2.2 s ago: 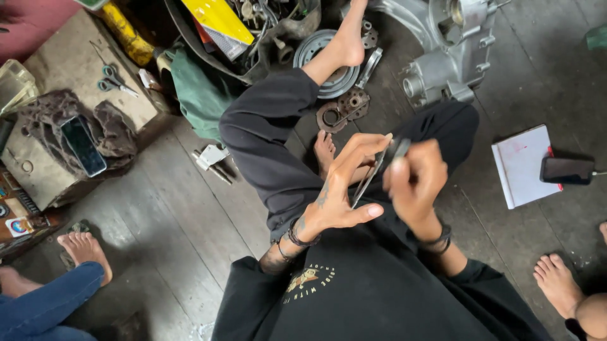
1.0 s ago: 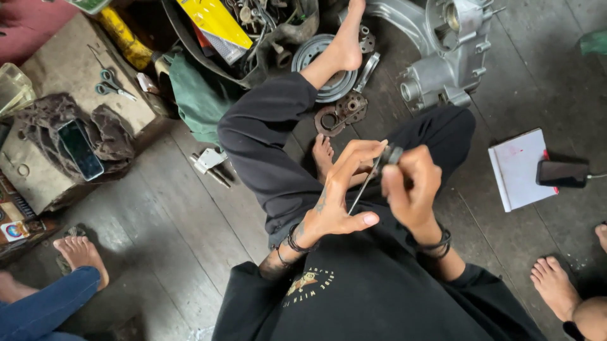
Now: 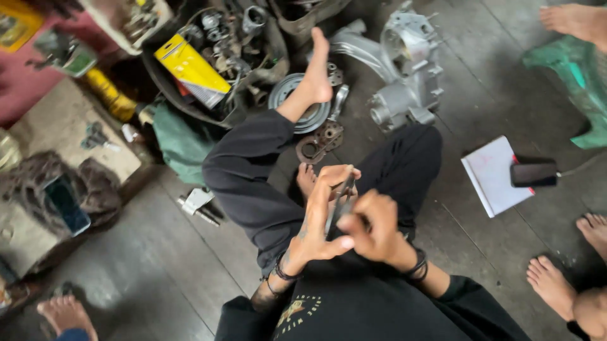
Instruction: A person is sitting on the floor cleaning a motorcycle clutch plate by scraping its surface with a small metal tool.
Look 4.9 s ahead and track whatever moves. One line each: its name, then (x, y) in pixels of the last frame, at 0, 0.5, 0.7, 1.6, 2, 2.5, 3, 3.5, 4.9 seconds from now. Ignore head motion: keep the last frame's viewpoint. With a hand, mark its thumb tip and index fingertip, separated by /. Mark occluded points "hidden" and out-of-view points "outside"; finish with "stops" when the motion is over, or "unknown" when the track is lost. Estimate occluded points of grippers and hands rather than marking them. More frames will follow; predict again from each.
ring-shaped metal clutch plate: (339, 204) (352, 201) (346, 204) (350, 202) (360, 205) (352, 203) (362, 207) (352, 206) (356, 201)
long dark-handled wire brush: (353, 214) (369, 189) (363, 206) (364, 205) (384, 191) (369, 210) (385, 193) (363, 217) (374, 184)
left hand: (352, 244)/(351, 167) (356, 253)/(344, 166) (349, 252)/(363, 171) (360, 253)/(362, 165) (370, 265)/(375, 172) (360, 256)/(348, 165) (369, 263)/(346, 174) (360, 256)/(360, 167) (375, 237)/(368, 173)
right hand: (341, 218)/(349, 221) (365, 192)/(368, 199) (351, 209)/(362, 213) (355, 204)/(361, 207) (376, 190)/(376, 195) (355, 207)/(361, 216) (373, 193)/(375, 199) (349, 220)/(358, 221) (371, 189)/(378, 196)

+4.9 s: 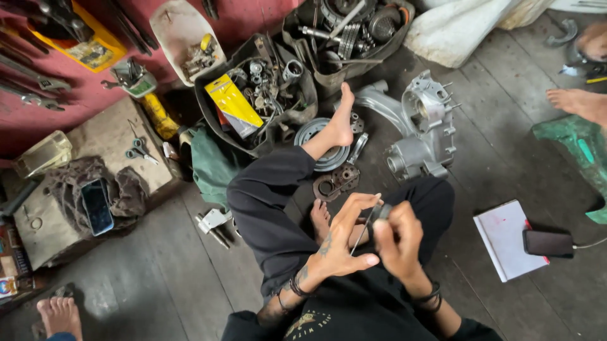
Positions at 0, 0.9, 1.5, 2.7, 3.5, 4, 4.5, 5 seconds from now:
ring-shaped metal clutch plate: (366, 225) (331, 211) (373, 210) (386, 203) (364, 185) (370, 196) (354, 203) (357, 204)
long dark-handled wire brush: (383, 218) (392, 212) (402, 243) (473, 251) (528, 259) (425, 216) (399, 216) (387, 231)
left hand: (381, 259)/(379, 203) (317, 212)/(345, 170) (313, 169)/(334, 161) (377, 201)/(402, 197) (369, 193)/(374, 180) (376, 207)/(380, 184) (356, 208)/(364, 192) (356, 210)/(359, 192)
right hand: (380, 222)/(386, 230) (385, 211)/(388, 216) (389, 220)/(387, 230) (468, 225)/(459, 231) (517, 250)/(537, 251) (427, 215)/(425, 212) (390, 206)/(394, 205) (373, 224)/(380, 223)

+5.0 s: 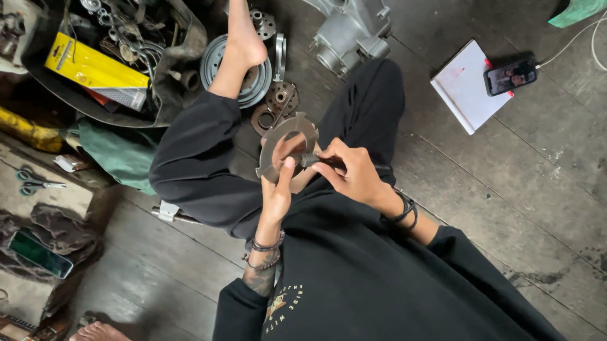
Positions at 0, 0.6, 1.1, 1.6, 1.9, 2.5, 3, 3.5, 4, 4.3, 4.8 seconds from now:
ring-shaped metal clutch plate: (288, 149) (281, 156) (276, 162) (268, 158) (253, 165) (244, 179) (240, 196) (229, 214) (217, 187) (215, 178) (226, 163)
long dark-handled wire brush: (334, 164) (336, 165) (340, 157) (340, 121) (340, 107) (289, 148) (278, 108) (269, 89) (249, 69) (253, 69) (259, 57)
left hand: (290, 158)/(284, 131) (278, 167)/(278, 140) (276, 172)/(271, 144) (271, 165)/(269, 135) (256, 174)/(246, 139) (227, 195)/(234, 152) (223, 224)/(229, 160) (191, 254)/(216, 157) (175, 201)/(204, 119) (168, 189)/(199, 110) (193, 175)/(211, 106)
right hand: (315, 163)/(323, 158) (318, 164)/(327, 160) (323, 156)/(332, 153) (322, 135)/(330, 117) (305, 132)/(330, 105) (286, 213)/(277, 144) (248, 186)/(258, 135) (228, 195)/(236, 139) (213, 173)/(225, 125) (218, 171)/(230, 129) (229, 149)/(237, 108)

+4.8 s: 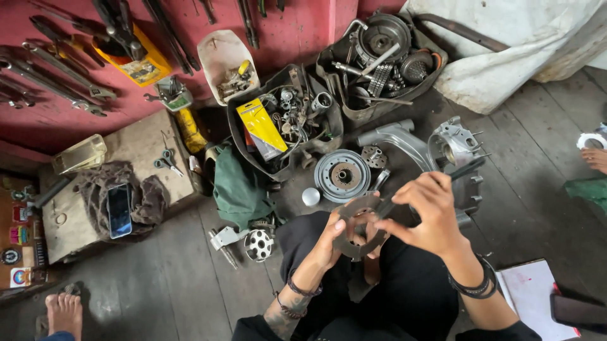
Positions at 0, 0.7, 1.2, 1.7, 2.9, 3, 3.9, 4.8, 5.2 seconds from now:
ring-shaped metal clutch plate: (360, 227) (368, 222) (368, 222) (367, 224) (371, 221) (373, 220) (374, 222) (371, 172) (395, 167)
long dark-handled wire brush: (430, 186) (433, 183) (420, 189) (419, 190) (418, 192) (419, 191) (413, 196) (435, 195) (493, 198)
left hand: (343, 220)/(371, 192) (357, 226)/(380, 199) (361, 225)/(379, 202) (362, 229)/(380, 202) (376, 242)/(385, 199) (382, 246)/(384, 198) (381, 255)/(384, 195) (319, 168)/(382, 119) (354, 162)/(403, 142)
right hand: (374, 220)/(395, 201) (380, 214)/(404, 193) (375, 229)/(396, 203) (375, 231)/(394, 205) (375, 235)/(393, 206) (376, 231)/(393, 206) (382, 231)/(393, 203) (432, 180)/(442, 174) (458, 185)/(457, 162)

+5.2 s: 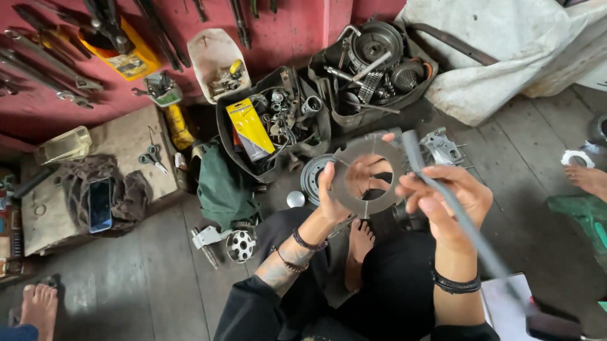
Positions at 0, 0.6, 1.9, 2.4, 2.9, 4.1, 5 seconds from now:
ring-shaped metal clutch plate: (368, 176) (327, 186) (351, 168) (334, 177) (338, 184) (346, 191) (348, 190)
long dark-handled wire brush: (460, 216) (407, 195) (446, 168) (416, 174) (414, 163) (414, 183) (414, 189)
left hand: (326, 168)/(377, 150) (282, 181)/(339, 135) (308, 175)/(349, 123) (296, 191)/(334, 129) (304, 192)/(332, 147) (315, 202)/(358, 163) (319, 204)/(363, 167)
right hand: (426, 200)/(428, 175) (380, 183)/(383, 158) (409, 164)/(400, 168) (369, 170)/(371, 165) (390, 162)/(382, 157) (373, 184)/(376, 178) (371, 188)/(374, 179)

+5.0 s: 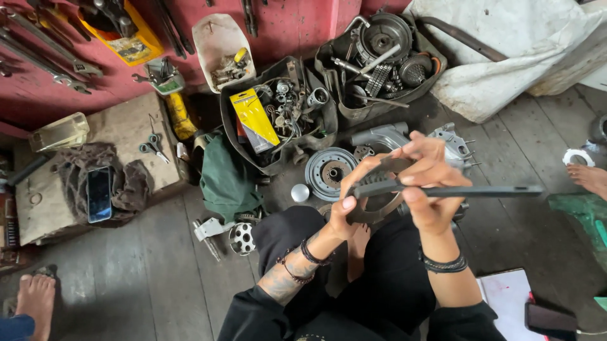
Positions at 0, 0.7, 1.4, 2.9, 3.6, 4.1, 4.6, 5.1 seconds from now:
ring-shaped metal clutch plate: (379, 190) (385, 194) (387, 195) (389, 201) (386, 203) (385, 203) (391, 204) (382, 208)
long dark-handled wire brush: (448, 191) (465, 184) (462, 195) (476, 194) (467, 207) (458, 212) (475, 209) (473, 208)
left hand: (349, 205)/(394, 167) (359, 202)/(398, 165) (359, 200)/(401, 161) (355, 192)/(406, 169) (355, 201)/(411, 177) (345, 204)/(402, 191) (355, 202)/(410, 183) (329, 205)/(398, 190)
right hand: (403, 189)/(403, 180) (429, 179)/(428, 174) (415, 192)/(416, 183) (434, 187)/(434, 181) (412, 204)/(415, 197) (401, 207)/(405, 203) (422, 203)/(423, 197) (424, 205)/(421, 196)

